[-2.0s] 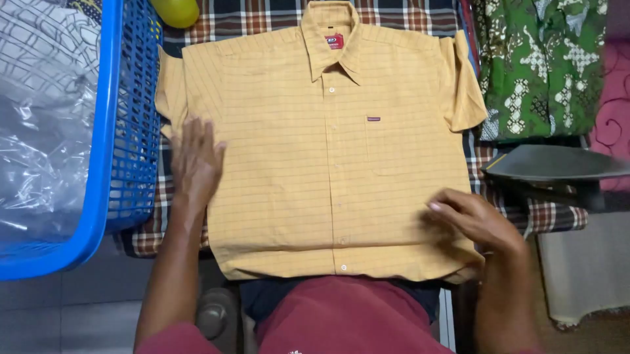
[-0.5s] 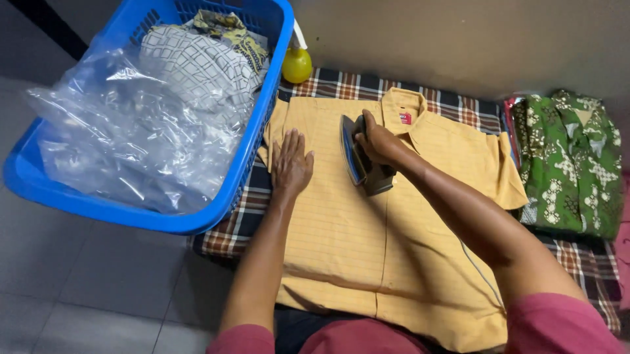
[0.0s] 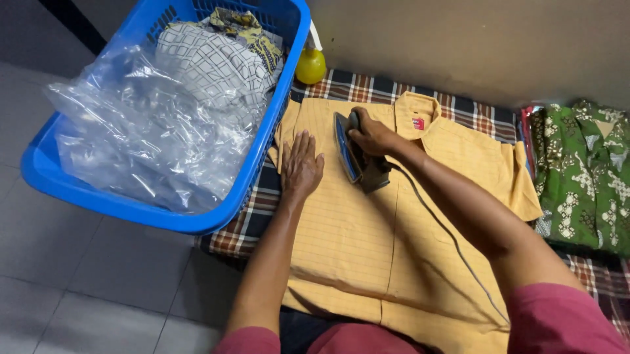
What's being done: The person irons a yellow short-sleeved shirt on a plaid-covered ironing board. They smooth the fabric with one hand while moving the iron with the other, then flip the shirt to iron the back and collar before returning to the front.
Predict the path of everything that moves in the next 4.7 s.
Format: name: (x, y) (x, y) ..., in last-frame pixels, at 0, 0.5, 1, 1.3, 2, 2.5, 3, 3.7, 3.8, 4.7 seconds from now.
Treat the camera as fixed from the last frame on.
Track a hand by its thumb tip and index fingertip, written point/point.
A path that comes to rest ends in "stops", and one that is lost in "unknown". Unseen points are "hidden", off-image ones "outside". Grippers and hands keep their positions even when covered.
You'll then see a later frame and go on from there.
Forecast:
dark clothes iron: (360, 151) (370, 163) (391, 161) (386, 159) (339, 251) (340, 256) (462, 262) (450, 223) (452, 210) (445, 138)
left hand: (322, 156)/(312, 137) (346, 138)/(340, 121) (345, 139)/(339, 121) (336, 162)/(334, 146) (280, 247)/(277, 249) (280, 247)/(278, 250) (420, 205)/(420, 187) (417, 157)/(416, 132) (414, 149)/(410, 131) (406, 138)/(401, 135)
right hand: (345, 137)/(348, 113) (361, 141)/(374, 121) (383, 139)/(395, 121) (373, 132)/(381, 116) (325, 245)/(315, 220) (323, 244)/(314, 222) (462, 244)/(467, 221) (444, 204)/(451, 184) (446, 188)/(453, 170) (449, 112)/(460, 103)

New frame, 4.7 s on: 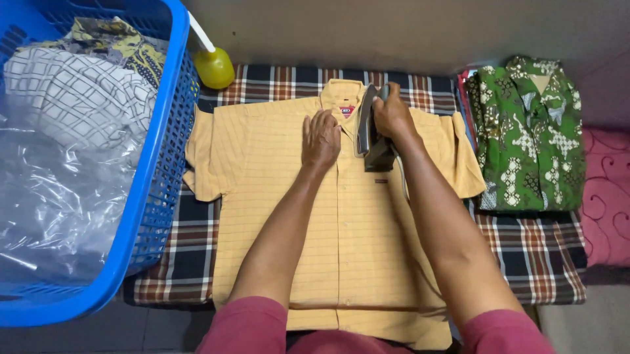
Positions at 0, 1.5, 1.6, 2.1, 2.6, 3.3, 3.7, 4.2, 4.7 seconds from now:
dark clothes iron: (375, 128) (397, 214) (390, 194) (423, 230) (441, 163) (435, 237) (421, 206) (334, 187) (300, 166)
left hand: (340, 130)/(335, 129) (336, 131)/(336, 130) (337, 135)/(335, 126) (372, 186)/(361, 163) (371, 186)/(361, 158) (365, 187)/(360, 167) (285, 211)/(270, 188) (244, 208)/(226, 190) (244, 208)/(226, 192)
right hand: (374, 99)/(386, 86) (386, 194)/(391, 171) (379, 171)/(385, 151) (421, 210)/(428, 188) (442, 129)/(451, 118) (425, 212)/(432, 188) (409, 181)/(417, 156) (316, 160)/(326, 140) (278, 137)/(288, 118)

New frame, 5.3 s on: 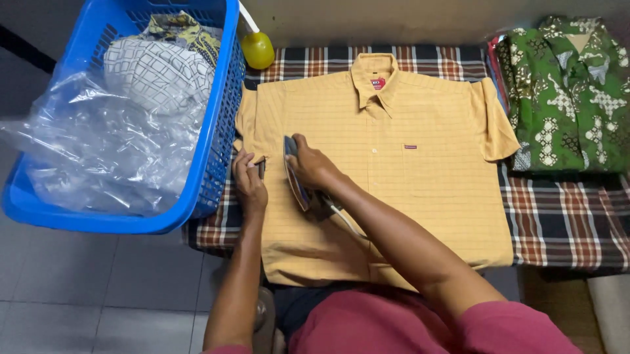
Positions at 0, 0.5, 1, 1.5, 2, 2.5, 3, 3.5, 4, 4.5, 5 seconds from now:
dark clothes iron: (307, 178) (313, 236) (447, 212) (439, 162) (543, 217) (571, 217) stops
yellow short-sleeved shirt: (372, 179) (372, 179) (372, 179) (372, 179) (376, 182) (362, 182) (346, 189) (342, 191) (340, 181) stops
left hand: (249, 163)/(253, 155) (236, 178)/(242, 174) (280, 143)/(279, 146) (273, 142)/(273, 144) (277, 144)/(277, 143) (243, 138)/(238, 143) (240, 199)/(228, 189) (320, 118)/(294, 94) (262, 89)/(258, 82) (410, 209)/(410, 193) (338, 87)/(333, 75)
right hand: (285, 159)/(289, 141) (288, 219)/(283, 199) (441, 195)/(449, 173) (429, 139)/(437, 122) (546, 206)/(542, 183) (489, 221)/(499, 198) (440, 228)/(432, 211) (458, 119)/(470, 120) (464, 101)/(477, 103) (459, 124)/(470, 118) (458, 86)/(467, 84)

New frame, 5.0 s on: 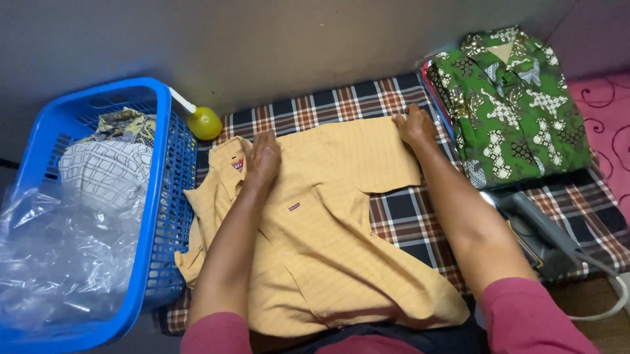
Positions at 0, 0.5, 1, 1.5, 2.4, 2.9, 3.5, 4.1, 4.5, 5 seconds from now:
dark clothes iron: (531, 232) (531, 232) (531, 232) (504, 249) (376, 145) (346, 152) (347, 163) (361, 184) (361, 182) (366, 149)
left hand: (279, 144)/(273, 133) (279, 143)/(280, 142) (370, 221)/(377, 194) (302, 194)/(293, 176) (293, 192)/(293, 184) stops
right hand: (395, 117)/(405, 112) (400, 113)/(405, 113) (452, 176)/(470, 156) (498, 237)/(511, 233) (359, 123)/(366, 108) (328, 134)/(330, 117) (332, 145)/(331, 128) (351, 174)/(347, 157) (350, 172)/(349, 154) (354, 127)/(359, 111)

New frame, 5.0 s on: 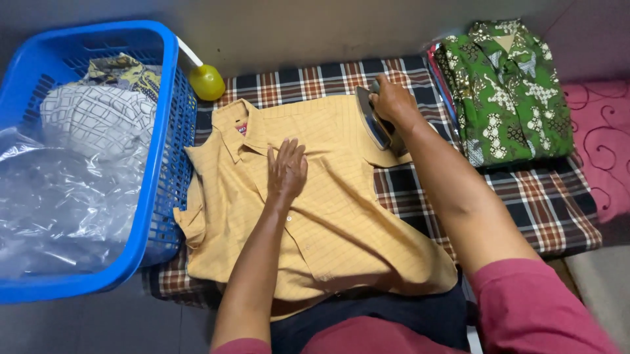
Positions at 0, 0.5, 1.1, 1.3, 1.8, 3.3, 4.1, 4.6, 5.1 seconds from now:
dark clothes iron: (380, 119) (410, 116) (353, 116) (374, 126) (420, 147) (527, 213) stops
yellow short-sleeved shirt: (308, 205) (308, 205) (308, 205) (308, 205) (308, 205) (342, 225) (364, 254) (344, 205) (341, 218)
left hand: (305, 158)/(304, 149) (303, 158)/(303, 149) (303, 157)/(303, 148) (303, 157)/(303, 147) (304, 155)/(305, 144) (341, 202)/(345, 186) (322, 219)/(324, 226) (276, 109)/(282, 124) (286, 201)/(260, 186)
right hand: (370, 96)/(376, 81) (402, 94)/(412, 82) (339, 96)/(344, 81) (362, 111)/(366, 98) (404, 126)/(411, 112) (451, 228)/(442, 210) (397, 195)/(398, 188) (388, 67)/(385, 64) (384, 156)/(374, 146)

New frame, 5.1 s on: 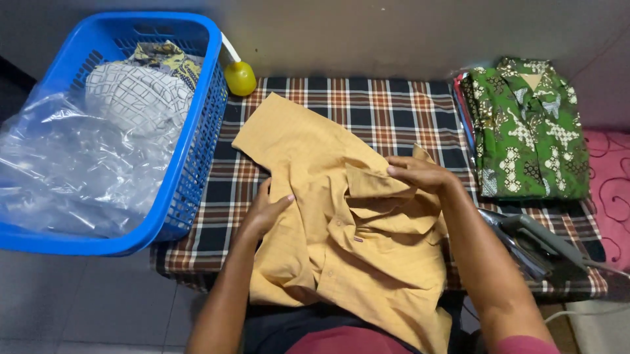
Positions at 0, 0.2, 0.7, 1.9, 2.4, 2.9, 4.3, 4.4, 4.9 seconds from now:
dark clothes iron: (532, 245) (532, 245) (532, 245) (348, 159) (324, 137) (308, 148) (286, 160) (295, 157) (313, 137)
left hand: (297, 197)/(273, 180) (288, 213)/(281, 190) (375, 222)/(374, 204) (269, 155)/(252, 155) (265, 158)/(256, 149) (263, 160)/(253, 152) (240, 167)/(241, 158) (237, 166)/(236, 157) (298, 166)/(287, 148)
right hand: (397, 168)/(389, 158) (425, 181)/(413, 178) (500, 189)/(510, 175) (339, 143)/(353, 133) (311, 119)/(327, 114) (294, 137)/(305, 130) (269, 153)/(278, 144) (279, 154)/(285, 145) (299, 126)/(309, 121)

